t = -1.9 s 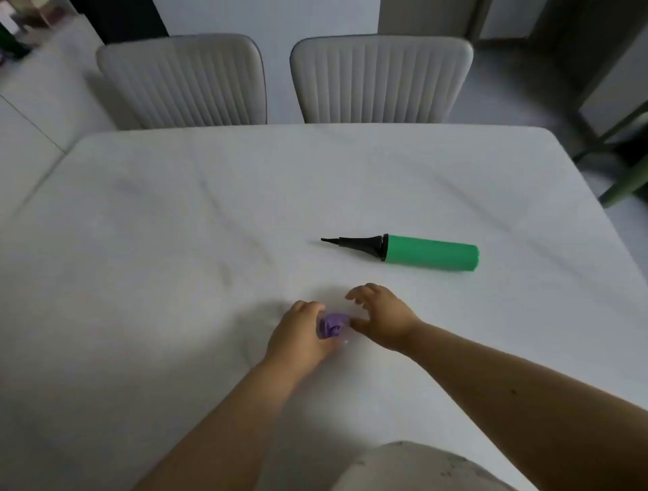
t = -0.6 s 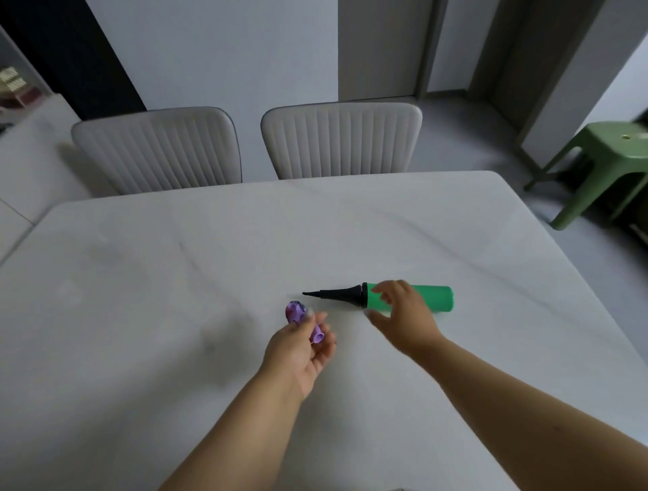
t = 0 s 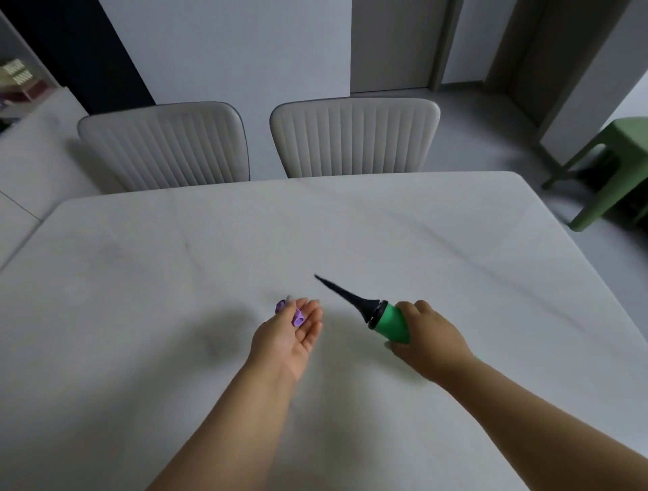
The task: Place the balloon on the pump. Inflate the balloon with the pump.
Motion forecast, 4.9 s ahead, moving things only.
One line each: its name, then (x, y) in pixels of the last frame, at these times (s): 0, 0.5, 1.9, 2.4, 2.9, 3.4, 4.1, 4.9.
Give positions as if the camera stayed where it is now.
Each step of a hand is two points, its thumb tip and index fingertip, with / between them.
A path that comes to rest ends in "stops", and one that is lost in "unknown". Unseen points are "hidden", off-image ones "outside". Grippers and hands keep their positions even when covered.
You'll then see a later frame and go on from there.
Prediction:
purple balloon: (292, 313) (308, 285) (305, 263) (287, 243) (269, 224) (251, 205) (234, 192) (308, 233)
green hand pump with black nozzle: (390, 321) (408, 413) (385, 409) (383, 394) (381, 379) (378, 364) (335, 301) (383, 335)
left hand: (296, 298)/(310, 303) (299, 264)/(323, 268) (313, 264)/(330, 277) unknown
right hand: (388, 338)/(395, 308) (393, 414)/(382, 398) (377, 453)/(366, 411) unknown

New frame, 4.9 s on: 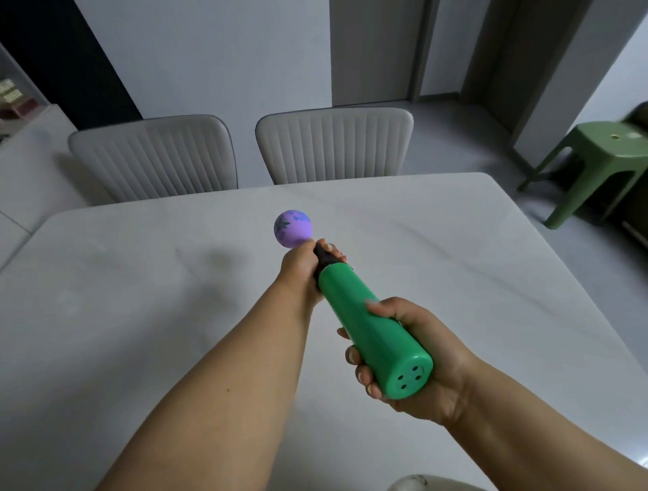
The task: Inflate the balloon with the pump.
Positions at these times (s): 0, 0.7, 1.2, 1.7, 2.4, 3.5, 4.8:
purple balloon: (293, 228) (314, 227) (288, 215) (280, 221) (290, 224) (289, 205) (285, 213)
green hand pump with black nozzle: (361, 312) (377, 316) (370, 327) (334, 276) (347, 289) (348, 283) (342, 291)
left hand: (321, 249)/(323, 245) (334, 239)/(345, 243) (305, 231)/(311, 230) (300, 237)/(300, 230) (307, 236)/(308, 232) (305, 223)/(309, 219) (305, 239)/(306, 233)
right hand: (360, 314)/(339, 339) (378, 317)/(350, 338) (378, 331)/(349, 355) (328, 268)/(313, 298) (341, 280)/(321, 309) (342, 275)/(328, 304) (336, 289)/(322, 316)

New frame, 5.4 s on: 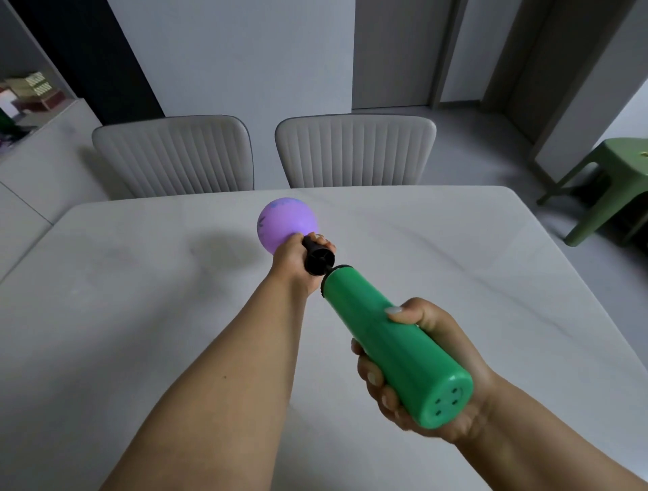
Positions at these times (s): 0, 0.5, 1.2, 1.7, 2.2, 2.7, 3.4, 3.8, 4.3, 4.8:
purple balloon: (287, 223) (284, 217) (291, 214) (311, 217) (280, 221) (267, 198) (248, 226) (265, 218) (239, 221) (253, 226)
green hand pump with black nozzle: (379, 328) (371, 322) (374, 322) (367, 303) (376, 331) (347, 295) (337, 266) (346, 262) (354, 274) (357, 269)
left hand: (310, 243)/(312, 235) (308, 243)/(309, 235) (313, 240)/(314, 232) (328, 247)/(329, 238) (309, 241)/(309, 230) (294, 231)/(294, 225) (285, 240)/(288, 233) (296, 240)/(299, 230) (277, 240)/(277, 230) (289, 239)/(292, 230)
right hand: (381, 331)/(356, 361) (373, 325)/(353, 353) (377, 324)/(355, 355) (362, 301)/(344, 331) (382, 335)/(356, 366) (356, 311)/(339, 327) (356, 294)/(355, 250) (341, 288)/(367, 251) (372, 300)/(384, 264) (369, 291)/(387, 257)

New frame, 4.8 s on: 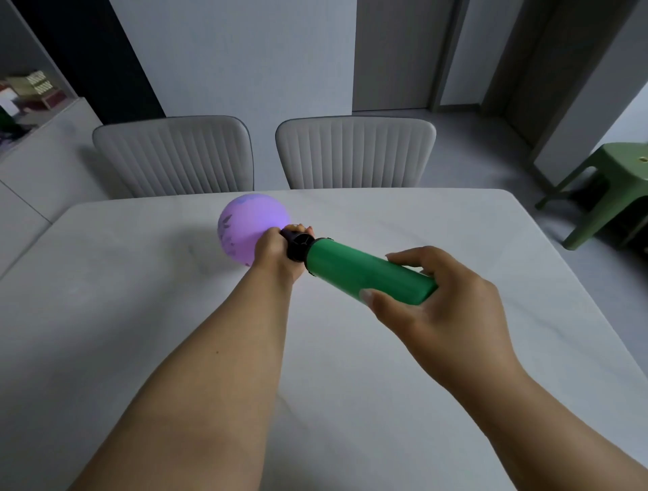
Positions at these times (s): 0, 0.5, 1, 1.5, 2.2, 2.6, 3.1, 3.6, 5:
purple balloon: (253, 227) (288, 210) (259, 226) (253, 222) (259, 215) (287, 217) (286, 214) (269, 208) (265, 218)
green hand pump with black nozzle: (356, 270) (339, 261) (342, 261) (342, 269) (347, 292) (345, 302) (346, 297) (354, 323) (357, 319)
left hand: (288, 239)/(291, 231) (298, 244)/(301, 234) (295, 236)/(297, 228) (279, 236)/(281, 228) (301, 230)/(301, 223) (307, 238)/(310, 234) (312, 241)/(313, 234) (295, 242)/(294, 232) (296, 242)/(296, 236)
right hand: (368, 292)/(387, 259) (337, 288)/(375, 252) (337, 288)/(374, 246) (342, 300)/(379, 258) (361, 306)/(335, 315) (333, 287)/(310, 309) (332, 282)/(310, 303) (344, 308)/(310, 336) (347, 306)/(310, 341)

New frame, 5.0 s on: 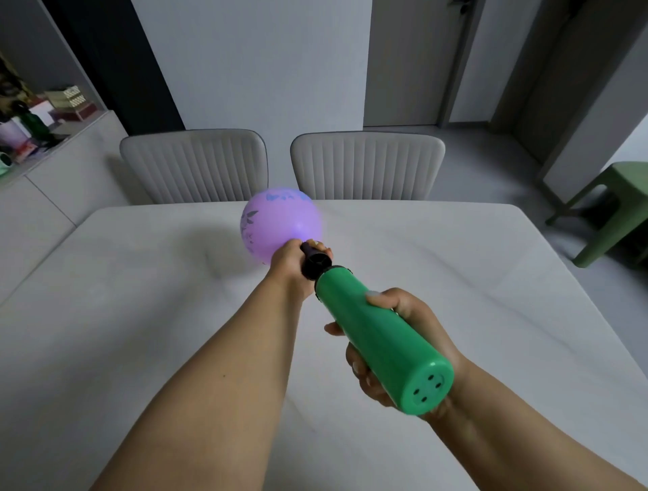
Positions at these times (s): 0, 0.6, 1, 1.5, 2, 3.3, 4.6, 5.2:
purple balloon: (281, 225) (277, 228) (309, 215) (307, 218) (284, 209) (288, 206) (295, 213) (301, 212)
green hand pump with black nozzle: (368, 322) (369, 335) (361, 310) (371, 311) (373, 334) (374, 329) (367, 323) (357, 308)
left hand: (310, 249)/(310, 243) (307, 255)/(307, 245) (325, 249)/(327, 243) (331, 246)/(333, 240) (311, 241)/(314, 232) (318, 237)/(320, 230) (317, 243)/(321, 238) (322, 247)/(325, 241)
right hand: (361, 305)/(325, 338) (364, 316)/(329, 347) (352, 293)/(328, 318) (362, 293)/(333, 316) (368, 316)/(328, 343) (371, 315)/(332, 335) (358, 308)/(329, 327) (348, 294)/(325, 314)

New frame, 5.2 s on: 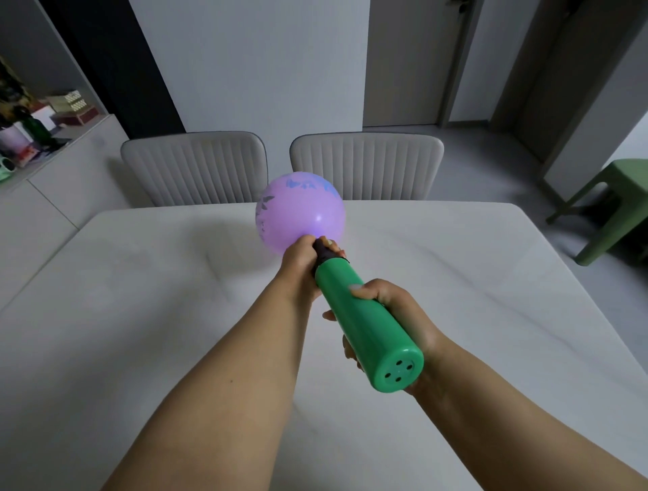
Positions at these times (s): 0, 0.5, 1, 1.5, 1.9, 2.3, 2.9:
purple balloon: (300, 213) (287, 215) (280, 208) (305, 204) (313, 211) (292, 188) (308, 194)
green hand pump with black nozzle: (356, 308) (361, 301) (362, 332) (363, 326) (365, 312) (376, 331) (370, 316)
left hand: (321, 248)/(324, 242) (322, 240)/(324, 235) (313, 239)/(314, 233) (323, 240)/(325, 235) (333, 247)/(335, 242) (321, 233)/(325, 225) (325, 229)/(328, 225)
right hand: (346, 294)/(324, 314) (352, 288)/(327, 304) (308, 345)/(329, 346) (343, 324)/(323, 340) (348, 297)/(333, 315) (372, 354)/(325, 338) (342, 314)/(338, 316)

